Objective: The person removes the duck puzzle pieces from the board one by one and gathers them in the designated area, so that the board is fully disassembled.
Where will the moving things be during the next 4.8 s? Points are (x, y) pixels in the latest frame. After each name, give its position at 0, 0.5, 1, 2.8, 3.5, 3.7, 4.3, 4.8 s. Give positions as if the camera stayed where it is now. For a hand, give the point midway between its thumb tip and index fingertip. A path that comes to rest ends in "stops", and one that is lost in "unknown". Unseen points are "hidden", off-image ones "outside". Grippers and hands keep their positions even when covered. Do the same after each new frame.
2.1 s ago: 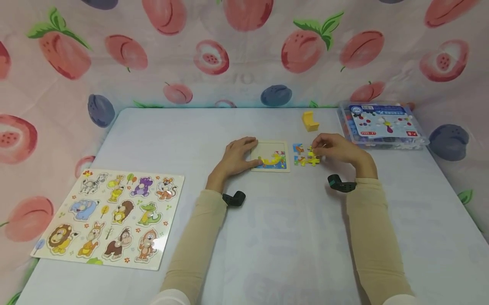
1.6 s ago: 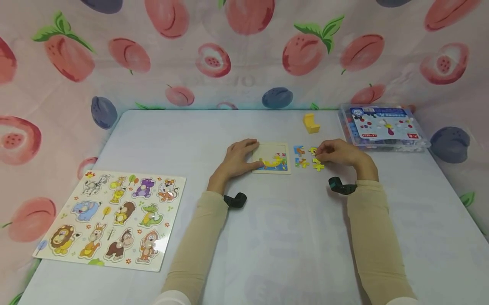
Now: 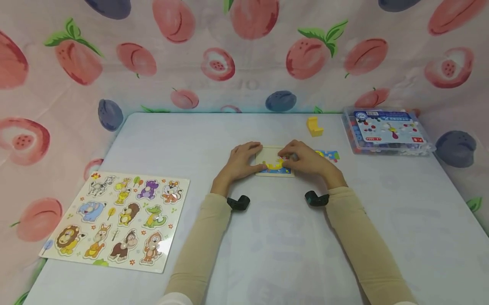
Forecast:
blue and pink duck-tail puzzle piece: (283, 159) (284, 159) (284, 159) (303, 159) (324, 161) (330, 162) (336, 165) (336, 166)
right hand: (282, 160) (280, 161) (281, 161) (301, 155) (320, 158) (324, 159) (332, 162) (330, 162)

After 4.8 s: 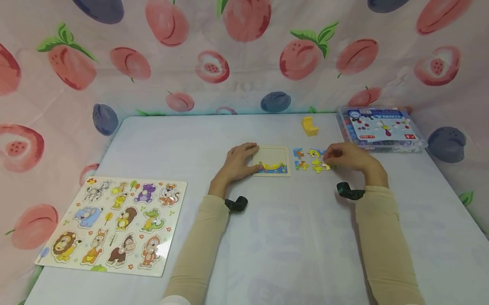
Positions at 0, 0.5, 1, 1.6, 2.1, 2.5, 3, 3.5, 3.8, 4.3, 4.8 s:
blue and green corner puzzle piece: (259, 169) (259, 169) (259, 169) (259, 169) (260, 169) (260, 168) (261, 168) (262, 168) (270, 164) (294, 167) (301, 177)
right hand: (325, 161) (315, 156) (275, 161) (264, 165) (264, 166) (265, 165) (263, 164) (264, 163) (275, 157) (298, 161) (304, 170)

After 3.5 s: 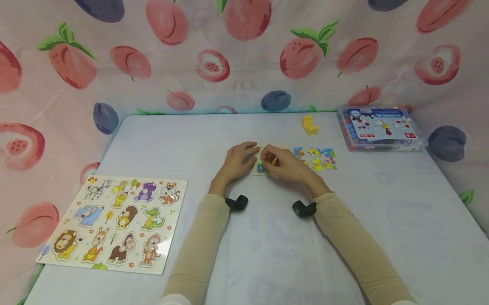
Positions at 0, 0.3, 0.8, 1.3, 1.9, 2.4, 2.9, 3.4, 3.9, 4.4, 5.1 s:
blue and green corner puzzle piece: (262, 167) (270, 163) (294, 166) (301, 176) stops
left hand: (259, 153) (264, 156) (269, 166) (270, 166) (273, 166) (264, 152) (259, 151) stops
right hand: (264, 162) (275, 155) (298, 160) (304, 169) (303, 171) (304, 171) (304, 175) (303, 175) (287, 168) (271, 165) (274, 166)

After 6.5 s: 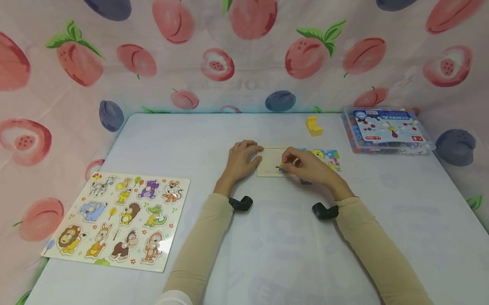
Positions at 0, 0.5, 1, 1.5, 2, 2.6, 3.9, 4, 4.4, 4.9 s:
yellow and blue edge puzzle piece: (283, 168) (302, 165) (315, 169) (325, 178) (324, 179) (324, 179) hidden hidden hidden hidden
right hand: (285, 164) (303, 162) (317, 167) (323, 175) (323, 176) (318, 174) (283, 165) stops

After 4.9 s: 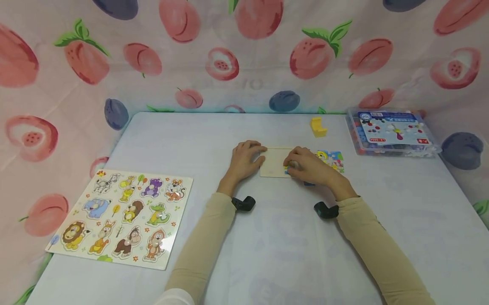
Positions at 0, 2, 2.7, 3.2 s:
blue corner puzzle piece with yellow patch: (290, 168) (319, 165) (338, 173) hidden
right hand: (287, 169) (317, 161) (338, 170) unknown

